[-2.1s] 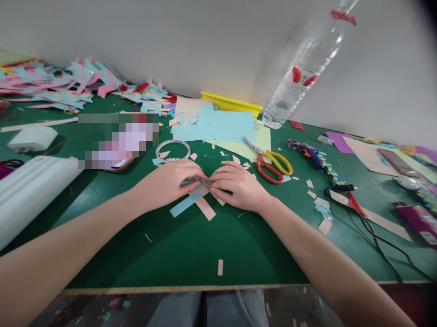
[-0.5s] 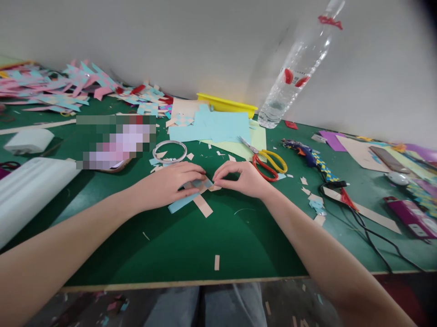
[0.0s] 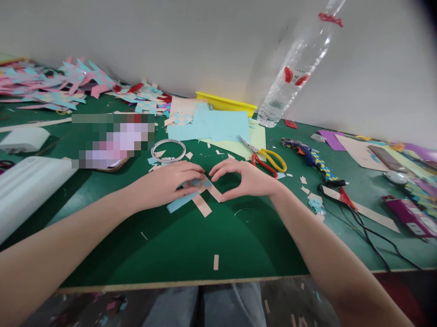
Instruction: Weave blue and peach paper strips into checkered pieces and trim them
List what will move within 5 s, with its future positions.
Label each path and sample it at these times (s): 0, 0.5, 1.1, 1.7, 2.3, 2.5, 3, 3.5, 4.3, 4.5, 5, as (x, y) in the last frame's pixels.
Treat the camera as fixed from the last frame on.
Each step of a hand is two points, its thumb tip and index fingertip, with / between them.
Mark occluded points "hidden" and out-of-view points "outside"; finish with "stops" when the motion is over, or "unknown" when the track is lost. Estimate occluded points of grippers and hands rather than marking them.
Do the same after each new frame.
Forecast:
woven blue and peach paper strips: (199, 187) (199, 187) (200, 187) (198, 185) (198, 182) (201, 181) (200, 180) (201, 181) (201, 172) (198, 173) (204, 188)
thin white tape roll: (168, 151) (168, 151) (168, 151) (168, 151) (168, 151) (168, 151) (168, 151) (168, 151) (169, 152) (172, 155) (182, 149)
left hand: (198, 190)/(204, 181) (198, 189)/(205, 180) (198, 189)/(205, 181) (191, 178)/(204, 174) (193, 176)/(197, 176) (195, 182)/(197, 178) (193, 182)/(199, 178) (194, 182)/(198, 179) (171, 164)/(171, 164) (175, 163)/(173, 166) (188, 163)/(187, 163)
right hand: (222, 201)/(213, 184) (217, 189)/(212, 189) (216, 183)/(213, 188) (209, 193)/(216, 195) (205, 194)/(207, 185) (208, 194)/(208, 182) (207, 207)/(200, 193) (208, 188)/(212, 194) (209, 181)/(213, 184) (209, 186)/(205, 185) (200, 201)/(196, 189)

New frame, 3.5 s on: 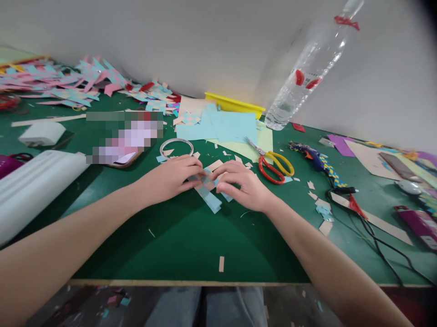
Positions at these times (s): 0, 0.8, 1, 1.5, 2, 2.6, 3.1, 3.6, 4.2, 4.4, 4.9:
woven blue and peach paper strips: (208, 181) (208, 172) (207, 173) (212, 188) (212, 188) (212, 188) (209, 172) (212, 174) stops
thin white tape roll: (177, 150) (177, 151) (181, 154) (191, 148) (205, 158) (207, 168) (175, 150) stops
left hand: (200, 182)/(204, 179) (178, 163)/(179, 163) (183, 162)/(181, 165) (196, 162)/(195, 163) (208, 176)/(207, 176) (207, 181)/(205, 184) (189, 156)/(190, 149) (203, 186)/(210, 183) (205, 179)/(201, 185) stops
right hand: (216, 188)/(219, 195) (217, 181)/(220, 185) (216, 186)/(213, 185) (207, 201)/(205, 189) (215, 182)/(218, 178) (219, 179)/(217, 187) (217, 180)/(216, 170) (214, 197)/(211, 166) (225, 168)/(222, 166) (225, 170)/(221, 170) (229, 169)/(227, 159)

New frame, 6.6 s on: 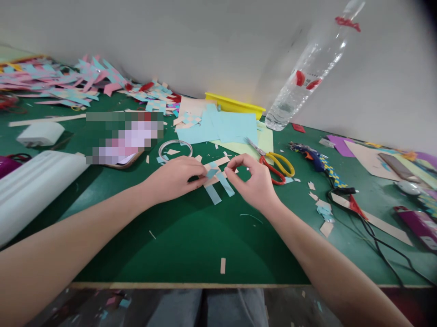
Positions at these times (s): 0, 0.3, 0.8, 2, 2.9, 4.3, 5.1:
left hand: (207, 179)/(199, 185) (205, 178)/(199, 183) (205, 178)/(199, 183) (205, 177)/(202, 181) (205, 176)/(201, 179) (212, 193)/(212, 171) (214, 195)/(209, 176)
right hand: (229, 170)/(230, 171) (222, 177)/(220, 176) (222, 176)/(220, 174) (210, 184)/(208, 189) (216, 189)/(208, 188) (211, 182)/(209, 190) (209, 183)/(210, 189)

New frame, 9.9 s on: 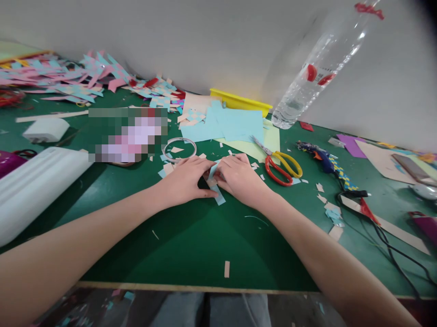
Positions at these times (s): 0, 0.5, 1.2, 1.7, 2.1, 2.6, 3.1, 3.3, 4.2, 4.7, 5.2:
woven blue and peach paper strips: (213, 177) (217, 175) (220, 174) (219, 173) (218, 174) (220, 173) (219, 174) (217, 178) (221, 174) stops
thin white tape roll: (179, 150) (179, 150) (179, 150) (179, 150) (179, 150) (179, 150) (179, 150) (179, 150) (180, 150) (203, 149) (201, 158)
left hand: (219, 195)/(213, 175) (219, 195)/(220, 170) (214, 195)/(220, 196) (213, 196)/(214, 201) (215, 194)/(217, 194) (216, 197)/(224, 190) (214, 196)/(220, 193) (213, 191)/(211, 190) (189, 161)/(182, 164) (204, 162)/(203, 164) (213, 173)/(212, 166)
right hand: (218, 174)/(219, 177) (252, 148)/(251, 156) (261, 150)/(251, 150) (257, 148)/(254, 154) (251, 147)/(253, 160) (229, 179)/(222, 162) (229, 181)/(222, 170) (231, 183)/(224, 175) (233, 178)/(228, 174) (224, 193)/(223, 186) (218, 203)/(214, 183)

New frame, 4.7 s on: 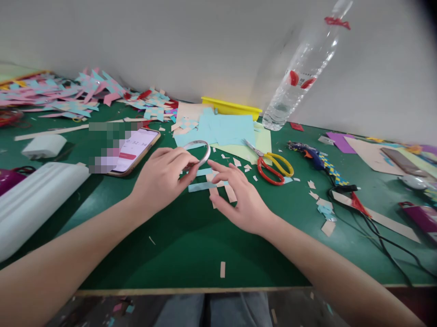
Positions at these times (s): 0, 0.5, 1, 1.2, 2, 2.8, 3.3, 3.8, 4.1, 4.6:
thin white tape roll: (194, 155) (192, 164) (194, 165) (201, 170) (199, 178) (185, 150) (177, 154) stops
left hand: (196, 167)/(195, 170) (205, 178)/(203, 171) (204, 182)/(205, 180) (207, 189)/(209, 186) (208, 192)/(205, 198) (189, 160)/(189, 161) (188, 165)/(196, 162) (202, 189)/(214, 178) (204, 192)/(213, 186) (204, 194)/(212, 191)
right hand: (215, 196)/(214, 189) (210, 205)/(205, 187) (221, 191)/(219, 180) (219, 192)/(222, 185) (217, 192)/(216, 197) (224, 184)/(219, 166) (217, 196)/(217, 168) (231, 203)/(220, 163) (232, 199)/(224, 164) (231, 185)/(225, 161)

